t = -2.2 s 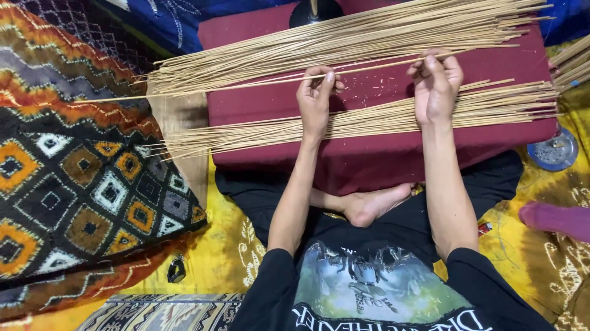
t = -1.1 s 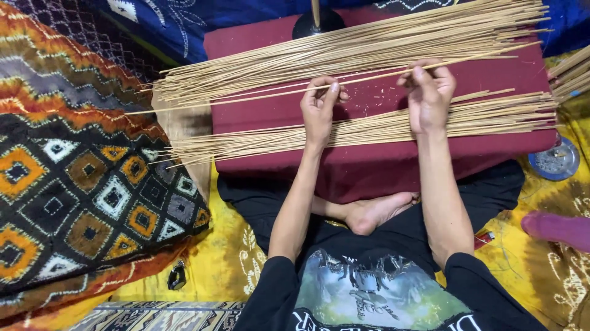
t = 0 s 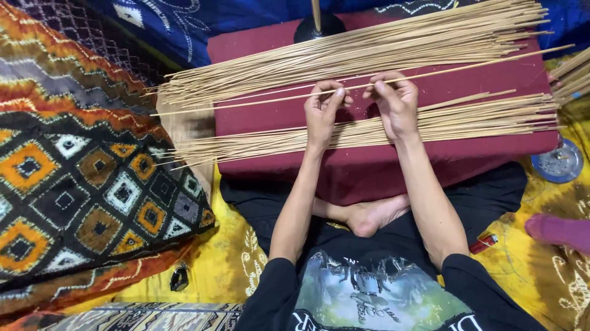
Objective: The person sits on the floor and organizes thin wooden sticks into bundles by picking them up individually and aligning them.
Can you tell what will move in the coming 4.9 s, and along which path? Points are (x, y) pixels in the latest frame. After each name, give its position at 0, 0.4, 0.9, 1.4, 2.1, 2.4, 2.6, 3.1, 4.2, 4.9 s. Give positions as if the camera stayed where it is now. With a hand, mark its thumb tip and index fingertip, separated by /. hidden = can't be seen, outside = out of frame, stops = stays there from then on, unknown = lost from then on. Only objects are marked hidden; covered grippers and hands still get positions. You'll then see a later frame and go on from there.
thin wooden stick: (361, 85) (377, 82) (393, 79) (406, 76) (418, 77) (440, 81) (443, 79) (438, 79) (436, 76) (376, 87)
left hand: (342, 91)/(341, 86) (338, 88)/(338, 84) (341, 89)/(340, 85) (344, 90)/(344, 85) (318, 90)/(316, 83) (328, 97)/(328, 91) (331, 101)/(330, 94) (253, 94)/(252, 89) (299, 92)/(298, 90) (341, 92)/(337, 89)
right hand: (376, 81)/(375, 77) (384, 79)/(382, 75) (388, 78)/(385, 75) (385, 79)/(382, 76) (387, 81)/(388, 75) (369, 93)/(369, 86) (368, 95)/(368, 87) (383, 86)/(386, 80) (386, 82)/(385, 79) (380, 86)/(379, 81)

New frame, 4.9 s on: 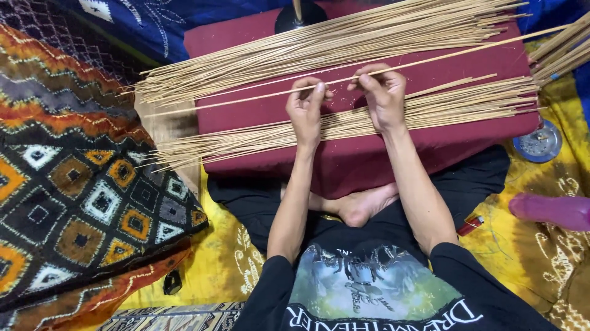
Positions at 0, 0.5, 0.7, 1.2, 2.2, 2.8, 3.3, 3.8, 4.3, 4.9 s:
thin wooden stick: (358, 77) (349, 78) (350, 77) (321, 82) (285, 89) (236, 101) (216, 106) (216, 108) (223, 103) (249, 95)
right hand: (361, 76)/(360, 71) (358, 77)/(358, 71) (363, 74)/(362, 70) (367, 73)/(367, 66) (374, 69)/(373, 65) (370, 70)/(370, 67) (378, 68)/(377, 64) (388, 66)/(377, 67) (402, 65)/(378, 68) (409, 57)/(381, 62)

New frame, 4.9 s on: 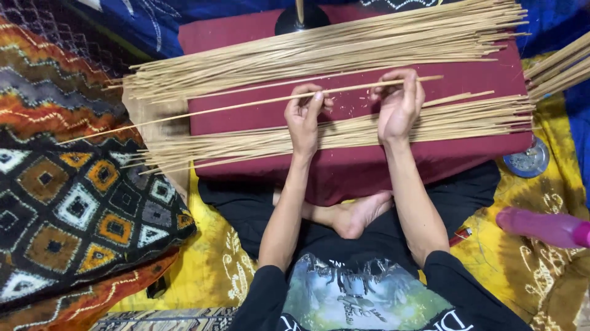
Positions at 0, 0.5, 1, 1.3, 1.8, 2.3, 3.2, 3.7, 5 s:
thin wooden stick: (251, 103) (249, 111) (254, 115) (255, 113) (273, 112) (294, 111) (359, 105) (392, 97) (418, 101)
left hand: (321, 93)/(321, 88) (322, 101)/(322, 97) (326, 106)/(325, 102) (327, 105)/(326, 101) (329, 106)/(327, 102) (327, 106)/(325, 102) (332, 108)/(330, 104) (331, 107)/(328, 103) (271, 104)/(268, 101)
right hand: (414, 72)/(386, 75) (392, 83)/(373, 90) (403, 88)/(378, 95) (399, 90)/(375, 98) (393, 91)/(379, 95) (396, 89)/(390, 88) (372, 105)/(370, 100) (387, 99)/(384, 95) (392, 99)/(390, 96)

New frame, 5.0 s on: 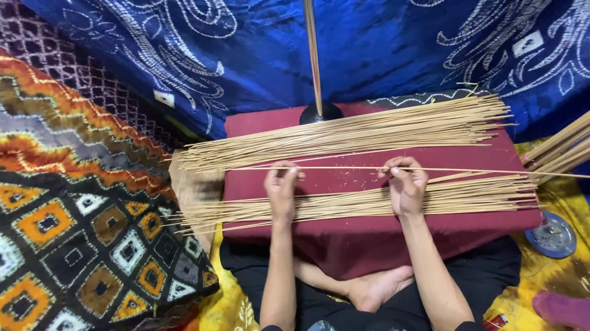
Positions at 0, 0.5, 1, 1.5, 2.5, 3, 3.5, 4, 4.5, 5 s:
thin wooden stick: (415, 169) (421, 171) (412, 178) (343, 166) (290, 175) (289, 177) (271, 182) (273, 181) (272, 181) (351, 190)
left hand: (296, 168)/(293, 165) (240, 176)/(239, 174) (349, 178)/(347, 174) (281, 171)/(278, 168) (323, 174)/(321, 169) (323, 174)/(322, 171) (323, 174)/(321, 171) (325, 174)/(323, 172) (326, 175)/(324, 172) (219, 190)/(199, 183)
right hand: (394, 167)/(392, 165) (387, 172)/(386, 168) (364, 180)/(364, 176) (401, 164)/(398, 161) (377, 167)/(371, 163) (387, 163)/(379, 161) (401, 159)/(396, 157) (394, 160)/(388, 160) (385, 164)/(380, 163) (494, 178)/(533, 176)

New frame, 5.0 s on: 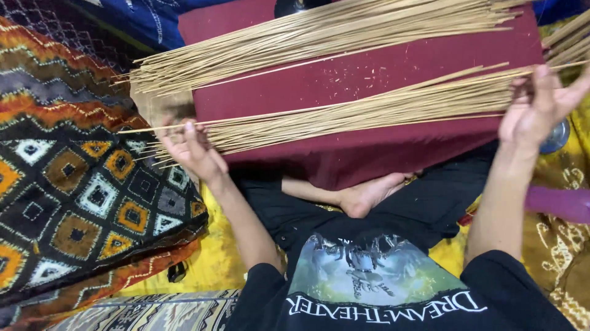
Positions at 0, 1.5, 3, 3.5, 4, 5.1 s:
smaller bundle of wooden sticks: (346, 116) (364, 153) (344, 113) stops
thin wooden stick: hidden hidden hidden (305, 48) (253, 57) (246, 71)
left hand: (191, 121)/(165, 115) (288, 161)/(289, 154) (316, 68)/(310, 50) (321, 54)/(319, 45) (235, 54)/(244, 47) (294, 50)/(303, 47)
right hand: (545, 68)/outside (430, 140)/(422, 127) (379, 26)/(375, 16) (362, 13)/(361, 15) outside (394, 23)/(388, 20)

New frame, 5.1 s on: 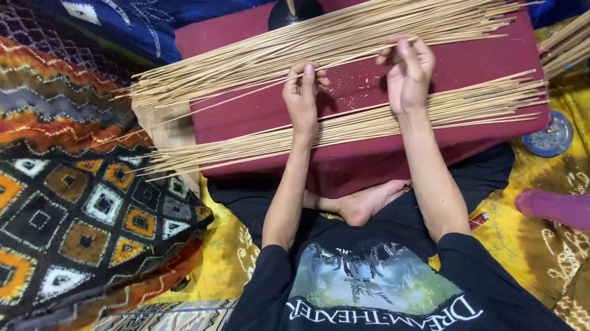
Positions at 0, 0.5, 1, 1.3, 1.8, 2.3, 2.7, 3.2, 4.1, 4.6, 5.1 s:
thin wooden stick: (263, 87) (260, 94) (258, 94) (259, 95) (259, 94) (283, 75) (246, 101) (253, 95) (262, 85) stops
left hand: (309, 68)/(316, 66) (314, 73)/(320, 69) (313, 74)/(319, 68) (313, 75)/(318, 69) (316, 75)/(322, 70) (304, 72)/(308, 65) (319, 75)/(320, 68) (323, 76)/(324, 68) (315, 74)/(314, 66) (310, 73)/(309, 64) (315, 74)/(315, 66)
right hand: (401, 43)/(396, 40) (405, 47)/(401, 42) (414, 48)/(397, 46) (397, 53)/(397, 53) (397, 49)/(397, 47) (474, 46)/(464, 40) (399, 48)/(394, 42) (395, 51)/(394, 45) (413, 43)/(413, 38) (415, 44)/(415, 38) (406, 46)/(405, 41)

